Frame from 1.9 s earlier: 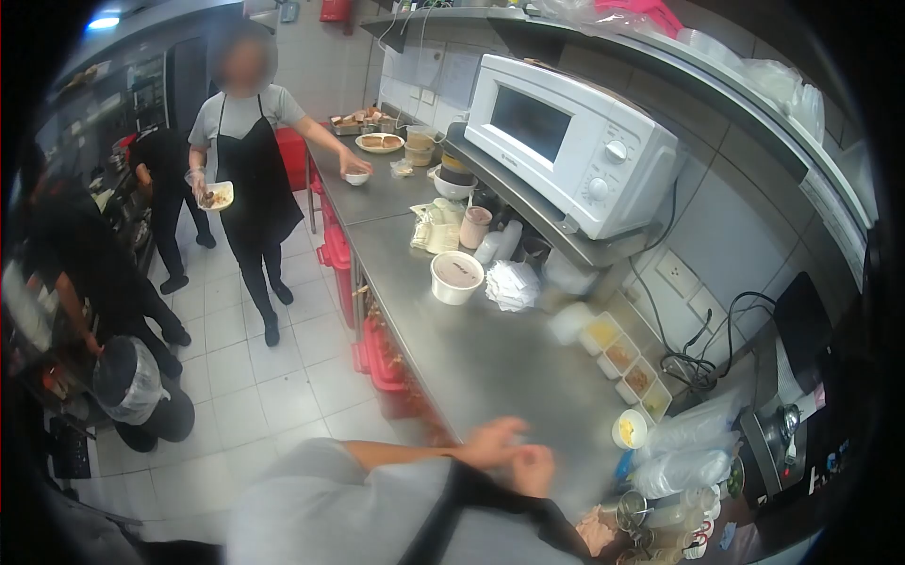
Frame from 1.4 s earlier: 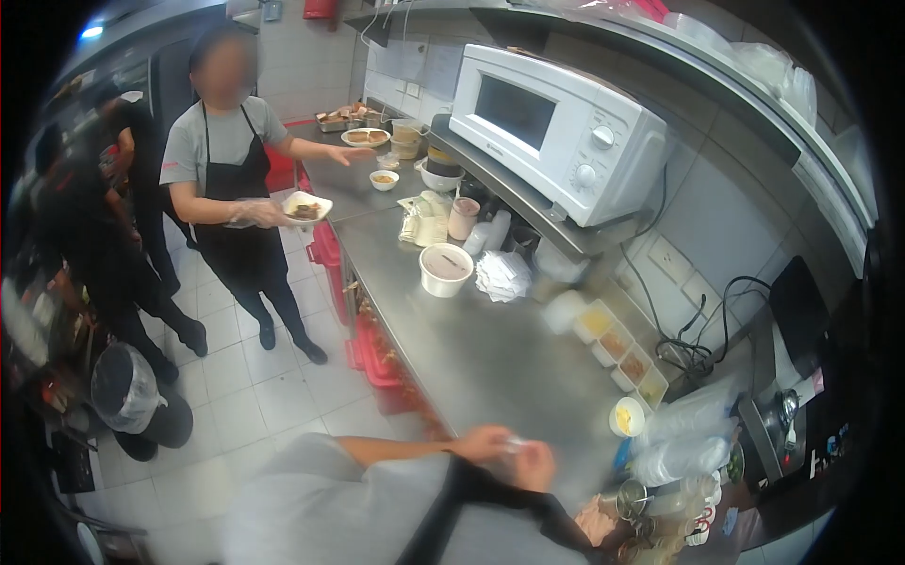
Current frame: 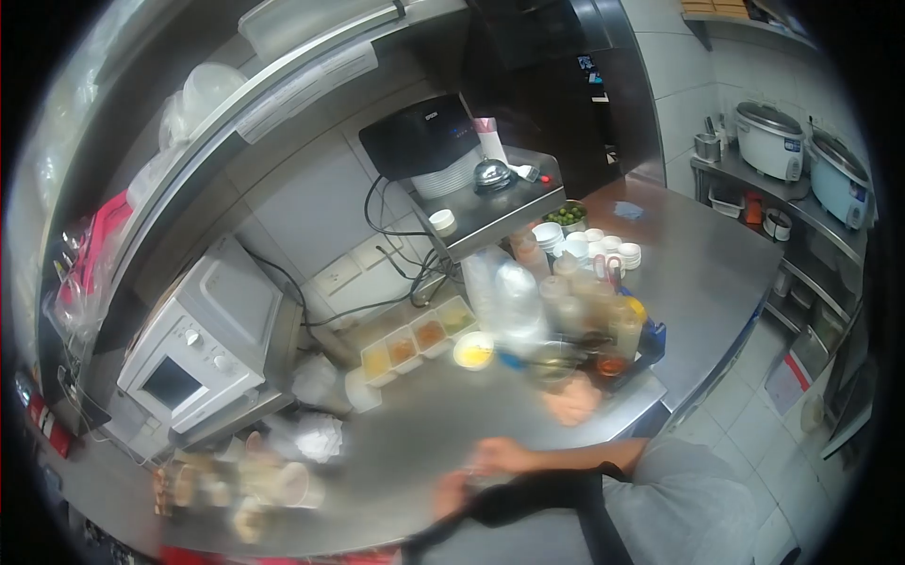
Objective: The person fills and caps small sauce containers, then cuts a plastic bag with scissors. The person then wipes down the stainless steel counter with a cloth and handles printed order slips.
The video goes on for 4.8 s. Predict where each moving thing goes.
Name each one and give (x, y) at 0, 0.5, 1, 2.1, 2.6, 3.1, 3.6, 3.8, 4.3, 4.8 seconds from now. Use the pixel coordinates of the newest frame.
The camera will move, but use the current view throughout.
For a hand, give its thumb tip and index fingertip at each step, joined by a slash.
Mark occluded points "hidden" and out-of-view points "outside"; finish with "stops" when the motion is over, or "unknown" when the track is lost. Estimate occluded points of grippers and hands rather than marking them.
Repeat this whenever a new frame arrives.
small clear plastic bag of sauce cups: (471, 463) (474, 463) (474, 463) (472, 459) (487, 460) (539, 472) (571, 474) (586, 474) (618, 474) hidden
left hand: (468, 489)/(466, 476) (474, 471)/(468, 464) (474, 468)/(464, 461) (481, 466)/(469, 458) (498, 468)/(490, 464) (535, 475)/(530, 475) (533, 474)/(534, 467) (551, 468)/(548, 466) (622, 488)/(622, 483) (588, 465)/(589, 454)
right hand: (478, 461)/(474, 459) (479, 457)/(477, 456) (476, 454)/(473, 452) (472, 452)/(476, 456) (489, 442)/(486, 450) (541, 462)/(544, 472) (529, 469)/(516, 443) (556, 477)/(561, 463) (629, 487)/(619, 497) (622, 491)/(620, 492)

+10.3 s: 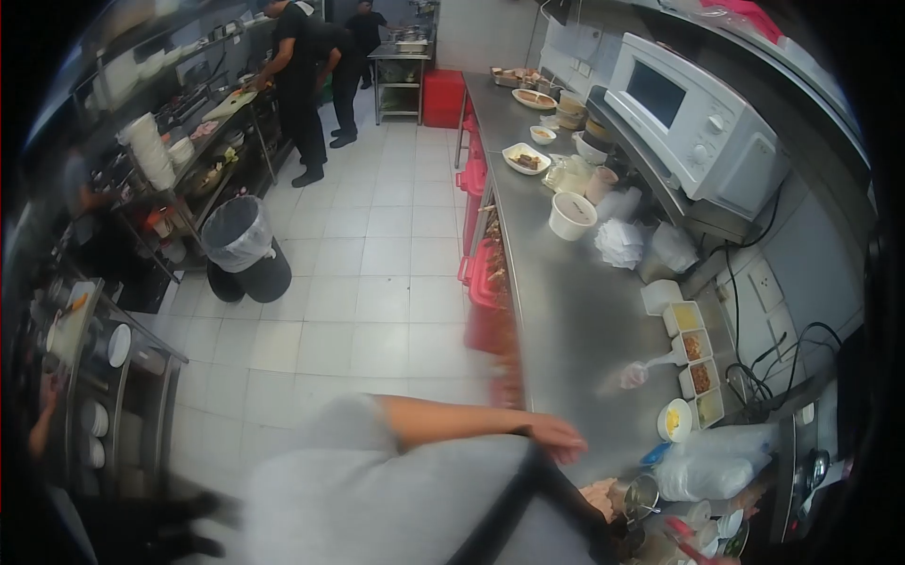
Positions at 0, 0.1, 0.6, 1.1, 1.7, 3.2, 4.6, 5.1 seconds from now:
small clear plastic bag of sauce cups: (632, 376) (632, 376) (632, 376) (632, 376) (637, 373) (557, 421) (636, 362) (636, 362)
red-handled scissors: hidden (605, 469) (565, 401) (579, 406) (656, 488) (589, 458) outside outside
strip of clear plastic: hidden hidden hidden hidden hidden hidden (609, 364) (564, 432)

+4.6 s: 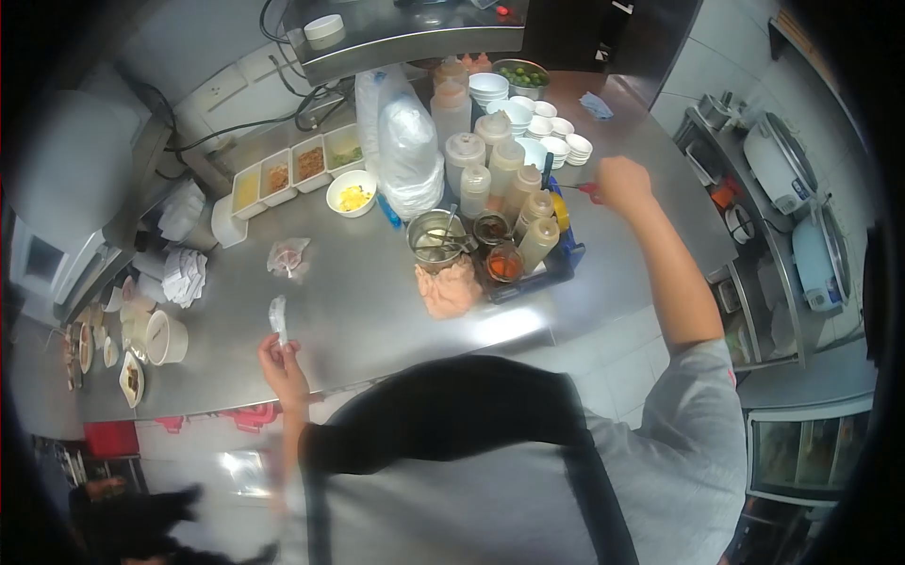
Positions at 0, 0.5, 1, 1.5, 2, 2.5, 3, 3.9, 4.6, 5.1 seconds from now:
small clear plastic bag of sauce cups: (288, 257) (288, 257) (288, 257) (267, 259) (272, 311) stops
red-handled scissors: (583, 188) (550, 166) (547, 159) (543, 151) (543, 151) (543, 151) hidden hidden hidden hidden
strip of clear plastic: (279, 319) (353, 376) (388, 340) (430, 324) (472, 307) hidden hidden hidden hidden hidden
left hand: (286, 344)/(285, 337) (333, 387)/(326, 383) (360, 327)/(360, 298) (266, 274)/(255, 259) (286, 325)/(251, 317) (379, 393)/(350, 376) (399, 501)/(363, 500) (411, 521)/(374, 518) (466, 547)/(452, 547) outside
right hand: (600, 194)/(605, 184) (537, 134)/(540, 125) (431, 350)/(423, 342) (429, 365)/(422, 360) (472, 312)/(462, 308) (465, 389)/(459, 387) (429, 375)/(424, 367) (428, 379)/(420, 372) (420, 395)/(409, 385) (423, 433)/(410, 422)

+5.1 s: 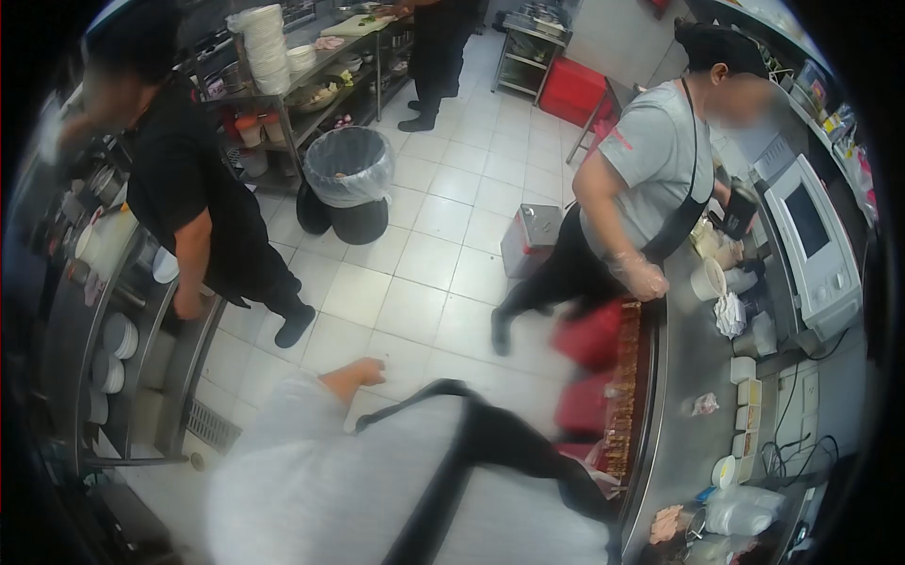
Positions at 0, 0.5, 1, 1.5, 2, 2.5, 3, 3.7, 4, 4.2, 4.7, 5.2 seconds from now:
small clear plastic bag of sauce cups: (704, 405) (704, 405) (704, 405) (704, 405) (704, 405) (704, 405) (711, 407) (743, 348) (743, 348) (743, 348) (735, 347) (740, 354)
white lidded takeaway tub: (708, 280) (708, 280) (708, 280) (708, 280) (708, 280) (708, 280) (708, 280) (710, 286) (715, 352) (732, 369) stops
left hand: (385, 383)/(383, 369) (378, 383)/(376, 372) (403, 390)/(398, 378) (518, 408)/(523, 397) (591, 411)/(590, 404) (682, 377)/(684, 374) (708, 403)/(726, 404) (723, 290)/(726, 269) (720, 358)/(737, 346) (734, 379)/(753, 374) (730, 350)/(743, 349) (735, 390)/(755, 384)
right hand: (580, 469)/(591, 463) (564, 467)/(574, 461) (560, 461)/(566, 455) (658, 461)/(659, 455) (665, 464)/(668, 458) (688, 462)/(702, 459) stops

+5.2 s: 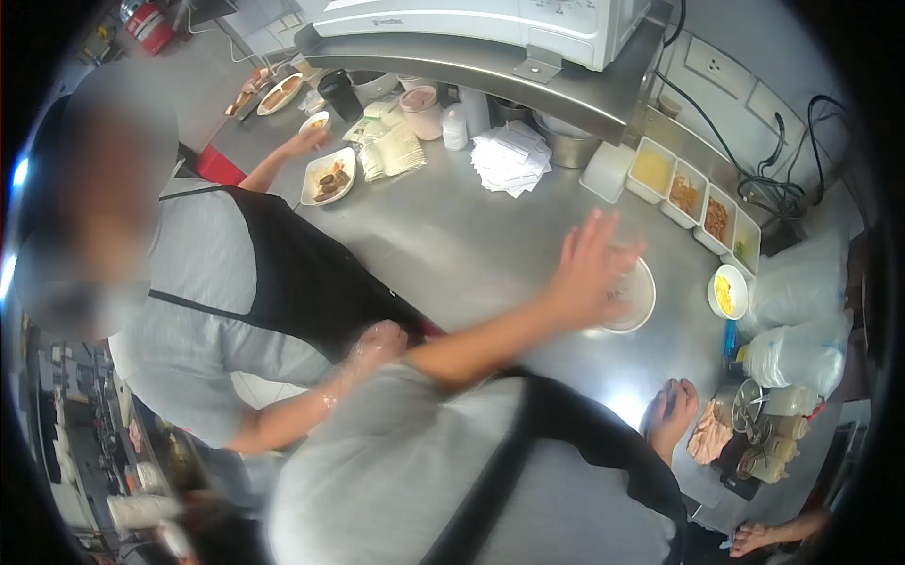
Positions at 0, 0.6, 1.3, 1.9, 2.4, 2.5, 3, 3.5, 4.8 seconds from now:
small clear plastic bag of sauce cups: (576, 211) (597, 210) stops
left hand: (623, 309)/(644, 262) (591, 283)/(617, 266) (583, 385)/(601, 354) (600, 384)/(601, 351) (645, 378)/(647, 342) (640, 372)/(636, 338) (640, 376)/(636, 342) (638, 374)/(633, 341) (676, 478)/(703, 464)
right hand: (665, 397)/(676, 384) (665, 397)/(676, 383) (649, 418)/(659, 397) (653, 478)/(664, 463) (653, 479)/(669, 465) (653, 483)/(670, 468) (652, 480)/(667, 462) (652, 479)/(667, 460) (667, 488)/(682, 481)

